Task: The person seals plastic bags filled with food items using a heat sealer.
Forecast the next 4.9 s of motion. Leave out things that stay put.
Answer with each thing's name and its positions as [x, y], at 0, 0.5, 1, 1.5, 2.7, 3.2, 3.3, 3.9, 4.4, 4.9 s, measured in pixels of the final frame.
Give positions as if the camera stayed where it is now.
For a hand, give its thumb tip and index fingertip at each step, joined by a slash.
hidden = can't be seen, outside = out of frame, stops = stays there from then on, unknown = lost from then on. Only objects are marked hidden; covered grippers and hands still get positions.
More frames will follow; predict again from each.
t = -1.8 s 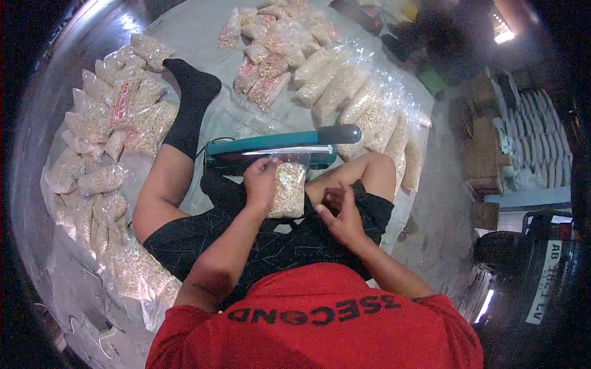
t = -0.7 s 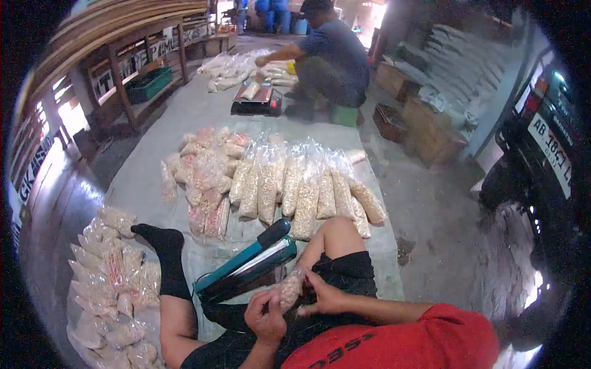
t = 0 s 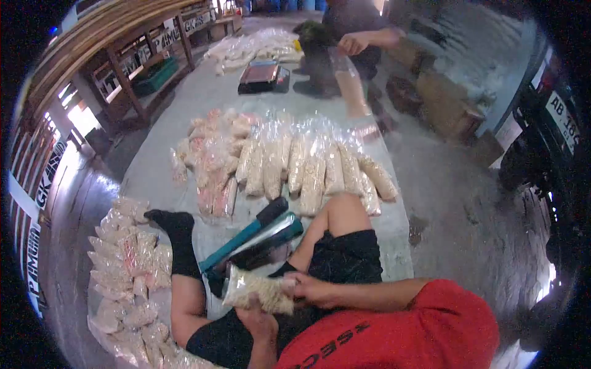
small clear bag of soybeans: [260, 292] [287, 273] [237, 306] [126, 259] [123, 255] stops
small clear bag of soybeans: [216, 180] [216, 180] [216, 180] [216, 180] [216, 178] [215, 180] [211, 178] [241, 242] [279, 285] [280, 280]
left hand: [252, 294]/[245, 285] [330, 304]/[305, 264] [219, 294]/[210, 287] [154, 278]/[147, 280] [175, 262]/[169, 258] [176, 264]/[170, 260] [176, 264]/[172, 261] [250, 285]/[209, 256] [267, 286]/[264, 284] [268, 284]/[264, 285]
right hand: [283, 290]/[280, 284] [290, 245]/[262, 265] [268, 276]/[259, 301] [276, 297]/[273, 283] [211, 175]/[217, 163] [213, 183]/[216, 172] [209, 176]/[211, 171] [220, 220]/[212, 215] [287, 275]/[280, 269] [296, 269]/[287, 266]

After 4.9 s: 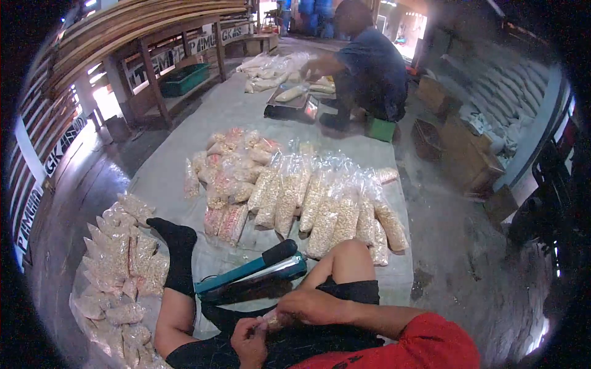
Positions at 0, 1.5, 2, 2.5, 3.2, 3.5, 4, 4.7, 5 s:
small clear bag of soybeans: [275, 320] [262, 327] [262, 319] [270, 318] [267, 311] [265, 310] [266, 305] stops
left hand: [262, 323]/[258, 323] [248, 317]/[249, 314] [241, 306]/[243, 305] [250, 308]/[256, 305] [243, 294]/[249, 295] [245, 289]/[249, 289] [244, 288]/[248, 285] stops
right hand: [294, 315]/[285, 311] [279, 304]/[276, 304] [278, 291]/[277, 294] [281, 291]/[280, 296] [274, 279]/[273, 282] [272, 279]/[268, 284] [272, 276]/[268, 274] stops

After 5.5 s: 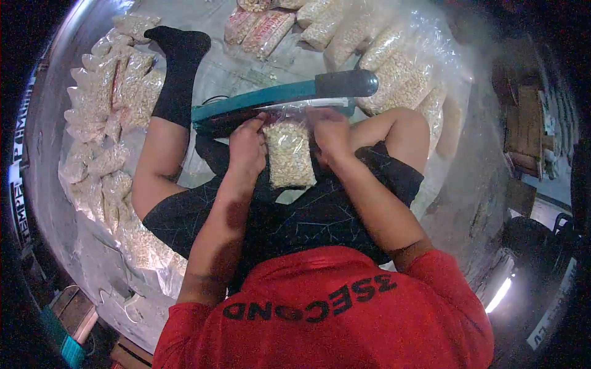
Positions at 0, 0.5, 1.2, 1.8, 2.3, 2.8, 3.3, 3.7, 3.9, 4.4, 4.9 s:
right hand: [306, 109]/[307, 113] [338, 106]/[346, 106] [297, 137]/[303, 130] [302, 113]/[299, 114] [307, 108]/[306, 116] [307, 106]/[309, 111] [307, 106]/[314, 106] [317, 115]/[323, 114] [325, 102]/[335, 96] [318, 91]/[326, 81] [308, 105]/[321, 78]

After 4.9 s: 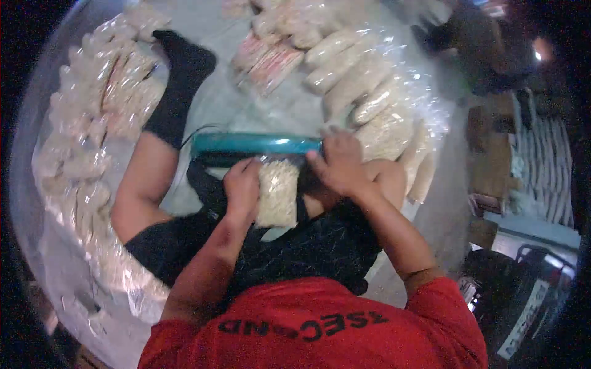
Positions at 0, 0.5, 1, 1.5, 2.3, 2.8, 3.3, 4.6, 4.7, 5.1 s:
small clear bag of soybeans: [277, 192] [277, 193] [277, 194] [278, 194] [279, 189] [280, 191] [265, 236] [140, 148] [111, 104] [128, 73]
left hand: [256, 162]/[261, 161] [259, 161]/[264, 161] [259, 161]/[263, 159] [262, 161]/[266, 160] [263, 156]/[267, 158] [269, 166]/[269, 165] [203, 296]/[208, 243] [103, 158]/[85, 141] [71, 122]/[61, 114] [124, 101]/[124, 101]
right hand: [310, 155]/[324, 129] [302, 162]/[322, 127] [303, 163]/[322, 129] [302, 173]/[323, 128] [350, 164]/[386, 141] [313, 163]/[327, 151] [286, 287]/[270, 245] [350, 204]/[264, 216] [419, 128]/[320, 127] [292, 89]/[290, 76]

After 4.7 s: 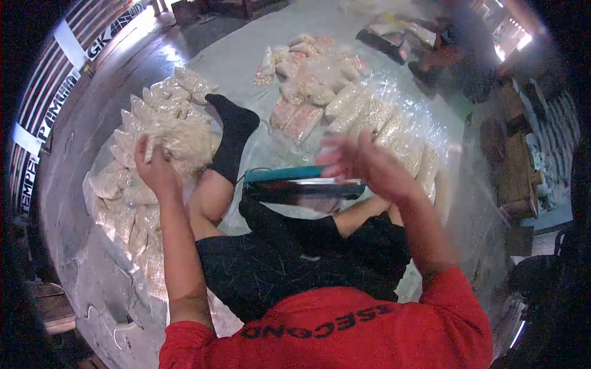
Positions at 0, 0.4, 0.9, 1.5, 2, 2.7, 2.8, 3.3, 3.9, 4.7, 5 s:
small clear bag of soybeans: [183, 143] [189, 125] [198, 125] stops
small soybean bag with red print: [303, 123] [303, 123] [296, 112] [393, 164] [323, 240] [323, 232] [322, 230] [315, 223] [314, 218] stops
left hand: [160, 143]/[149, 137] [190, 144]/[190, 145] [203, 141]/[206, 144] [333, 211]/[324, 195] [306, 226]/[304, 226] [307, 211]/[308, 210] [304, 207]/[304, 206] [298, 191]/[297, 192] [296, 191]/[299, 190] [300, 186]/[302, 188] [301, 187]/[303, 189]
right hand: [364, 124]/[323, 144] [315, 136]/[312, 127] [310, 108]/[312, 107] [418, 170]/[419, 167] [347, 220]/[341, 219] [344, 205]/[339, 208] [344, 205]/[338, 208] [335, 191]/[330, 195] [333, 188]/[329, 185] [332, 185]/[332, 191] [331, 185]/[333, 190]

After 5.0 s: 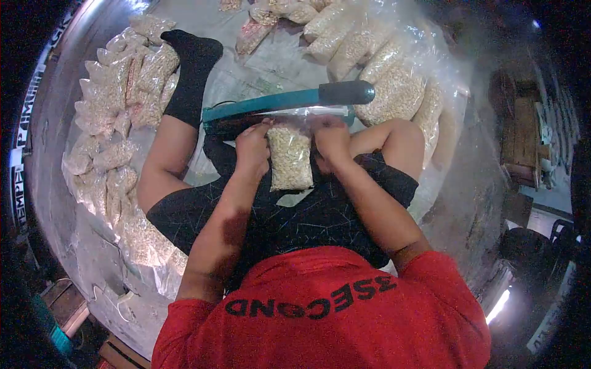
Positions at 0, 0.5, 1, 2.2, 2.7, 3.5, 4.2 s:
teal heat sealer: [279, 109] [279, 109] [276, 107] [261, 114] [263, 114] [278, 115] [278, 115]
small soybean bag with red print: [290, 157] [290, 157] [290, 156] [280, 144] [280, 147] [290, 157] [245, 192]
left hand: [270, 121]/[273, 124] [267, 124]/[273, 123] [268, 120]/[274, 122] [266, 126]/[271, 125] [264, 123]/[270, 123] [273, 126]/[277, 127] [231, 177]/[239, 167]
right hand: [310, 117]/[312, 123] [309, 117]/[312, 124] [329, 107]/[344, 93] [331, 115]/[328, 93] [327, 116]/[330, 94] [314, 178]/[340, 146] [267, 216]/[266, 205]

